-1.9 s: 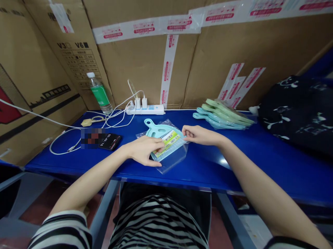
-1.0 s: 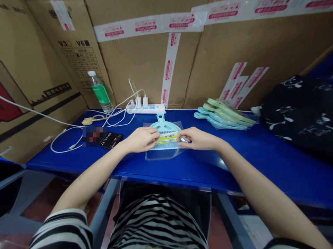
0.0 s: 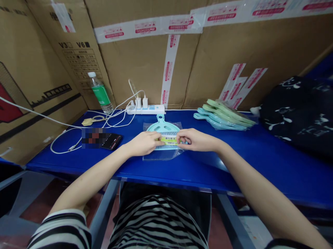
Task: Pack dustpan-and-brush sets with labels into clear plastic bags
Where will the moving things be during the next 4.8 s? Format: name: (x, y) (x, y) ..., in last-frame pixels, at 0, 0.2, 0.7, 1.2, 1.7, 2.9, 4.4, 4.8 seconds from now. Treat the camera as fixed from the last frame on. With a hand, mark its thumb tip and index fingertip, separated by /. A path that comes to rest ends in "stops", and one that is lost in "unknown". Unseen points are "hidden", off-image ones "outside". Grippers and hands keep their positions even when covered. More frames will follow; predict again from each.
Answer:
left hand: (157, 145)/(162, 145) (157, 145)/(162, 145) (159, 147)/(163, 144) (156, 145)/(162, 145) (155, 148)/(157, 151) (153, 146)/(156, 147) (159, 158)/(159, 149) (159, 158)/(161, 148)
right hand: (177, 146)/(180, 146) (178, 144)/(180, 146) (177, 143)/(180, 145) (181, 144)/(180, 145) (183, 147)/(184, 149) (178, 149)/(181, 145) (175, 156)/(179, 156) (174, 158)/(169, 152)

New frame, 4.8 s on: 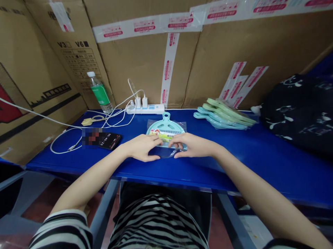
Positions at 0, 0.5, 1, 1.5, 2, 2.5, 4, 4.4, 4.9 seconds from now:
left hand: (158, 158)/(160, 148) (158, 158)/(160, 148) (158, 158)/(160, 148) (153, 155)/(159, 150) (147, 151)/(155, 151) (153, 141)/(152, 144) stops
right hand: (173, 158)/(169, 151) (173, 157)/(165, 150) (174, 157)/(165, 152) (174, 156)/(167, 152) (176, 155)/(171, 152) (178, 148)/(181, 151) (176, 147)/(179, 148) (176, 143)/(178, 148) (176, 145)/(181, 147)

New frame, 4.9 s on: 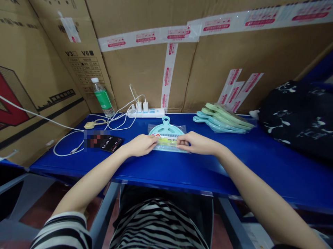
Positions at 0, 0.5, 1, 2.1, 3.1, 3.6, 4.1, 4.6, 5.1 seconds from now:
left hand: (155, 144)/(153, 148) (155, 146)/(153, 148) (156, 143)/(154, 143) (149, 139)/(150, 139) (148, 142)/(154, 139) (157, 145)/(167, 146) (155, 144)/(164, 146) (141, 137)/(153, 144) (147, 139)/(149, 145)
right hand: (176, 148)/(181, 151) (176, 146)/(182, 148) (176, 145)/(182, 147) (181, 143)/(173, 140) (188, 144)/(179, 145) (187, 144)/(175, 145) (188, 146)/(173, 148) (198, 144)/(185, 148) (187, 143)/(187, 148)

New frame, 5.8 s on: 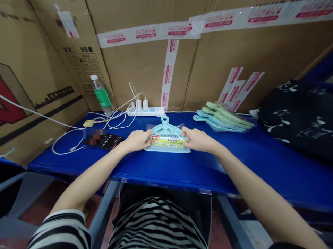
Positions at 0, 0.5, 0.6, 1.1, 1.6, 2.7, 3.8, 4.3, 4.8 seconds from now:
left hand: (147, 141)/(149, 139) (149, 139)/(149, 135) (153, 141)/(155, 139) (156, 148)/(166, 146) (151, 145)/(160, 146) (147, 140)/(145, 143) (156, 145)/(163, 144) (152, 144)/(160, 144) (141, 139)/(148, 143)
right hand: (187, 143)/(181, 139) (184, 140)/(181, 142) (179, 141)/(175, 142) (177, 146)/(166, 147) (181, 145)/(168, 148) (187, 139)/(184, 147) (176, 142)/(168, 143) (183, 143)/(171, 147) (190, 141)/(182, 147)

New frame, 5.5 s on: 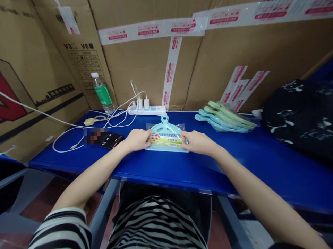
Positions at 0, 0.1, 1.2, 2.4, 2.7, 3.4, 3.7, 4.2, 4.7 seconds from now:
left hand: (147, 141)/(148, 139) (146, 141)/(148, 138) (146, 140)/(147, 138) (146, 140)/(147, 139) (152, 141)/(156, 141) (154, 145)/(164, 144) (150, 142)/(160, 143) (143, 138)/(148, 144) (149, 139)/(148, 143)
right hand: (184, 144)/(183, 144) (184, 144)/(183, 143) (184, 143)/(186, 145) (186, 144)/(184, 144) (185, 141)/(180, 141) (181, 143)/(169, 145) (186, 143)/(174, 146) (190, 140)/(184, 147) (186, 140)/(184, 147)

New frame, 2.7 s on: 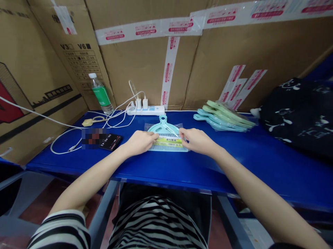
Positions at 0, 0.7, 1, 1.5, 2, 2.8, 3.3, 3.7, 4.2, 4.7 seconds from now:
left hand: (151, 142)/(155, 141) (153, 145)/(163, 144) (149, 143)/(159, 143) (142, 138)/(147, 144) (148, 139)/(147, 143) (152, 144)/(162, 145) (144, 141)/(152, 145) (141, 139)/(146, 145) (148, 140)/(146, 144) (144, 142)/(146, 140)
right hand: (184, 141)/(179, 141) (180, 142)/(168, 145) (185, 142)/(173, 145) (189, 140)/(184, 147) (185, 140)/(183, 147) (178, 144)/(166, 146) (189, 140)/(179, 146) (188, 140)/(184, 147) (185, 142)/(184, 146) (184, 142)/(181, 140)

